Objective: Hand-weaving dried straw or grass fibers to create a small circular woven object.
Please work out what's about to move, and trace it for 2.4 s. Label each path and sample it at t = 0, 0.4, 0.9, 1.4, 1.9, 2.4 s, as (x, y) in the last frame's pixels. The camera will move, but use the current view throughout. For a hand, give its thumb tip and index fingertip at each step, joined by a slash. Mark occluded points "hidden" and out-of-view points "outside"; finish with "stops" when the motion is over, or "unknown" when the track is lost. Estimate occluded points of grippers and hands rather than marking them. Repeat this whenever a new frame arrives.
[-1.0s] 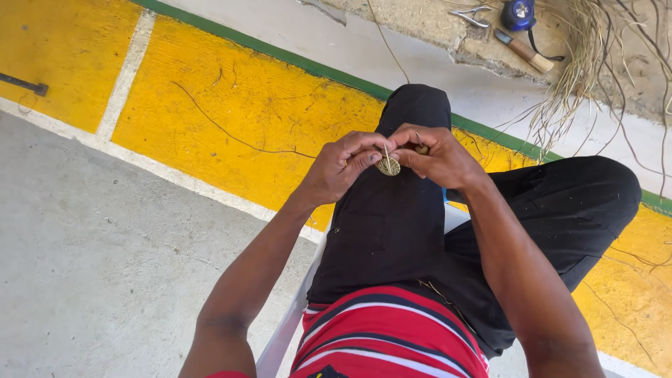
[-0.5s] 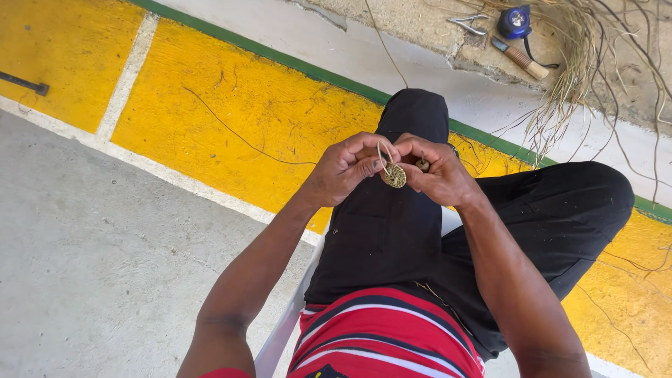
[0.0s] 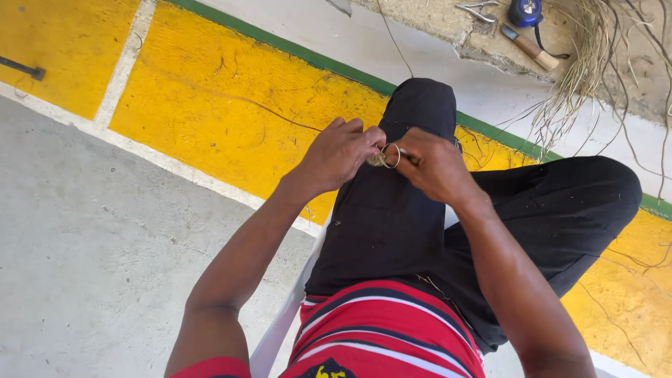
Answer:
small woven straw disc: (377, 158) (383, 161) (389, 169) (391, 169) (394, 176) (388, 172)
metal awl with wooden handle: (405, 153) (411, 167) (415, 159) (435, 145) (408, 106) (408, 145)
left hand: (378, 154)/(381, 146) (374, 161)/(378, 157) (378, 169)/(383, 160) (380, 175)/(394, 167) (383, 179)/(397, 172) (380, 179)/(390, 170)
right hand: (395, 163)/(392, 155) (390, 165)/(395, 161) (396, 156)/(396, 152) (408, 158)/(403, 148) (387, 118)/(387, 114) (389, 154)/(393, 150)

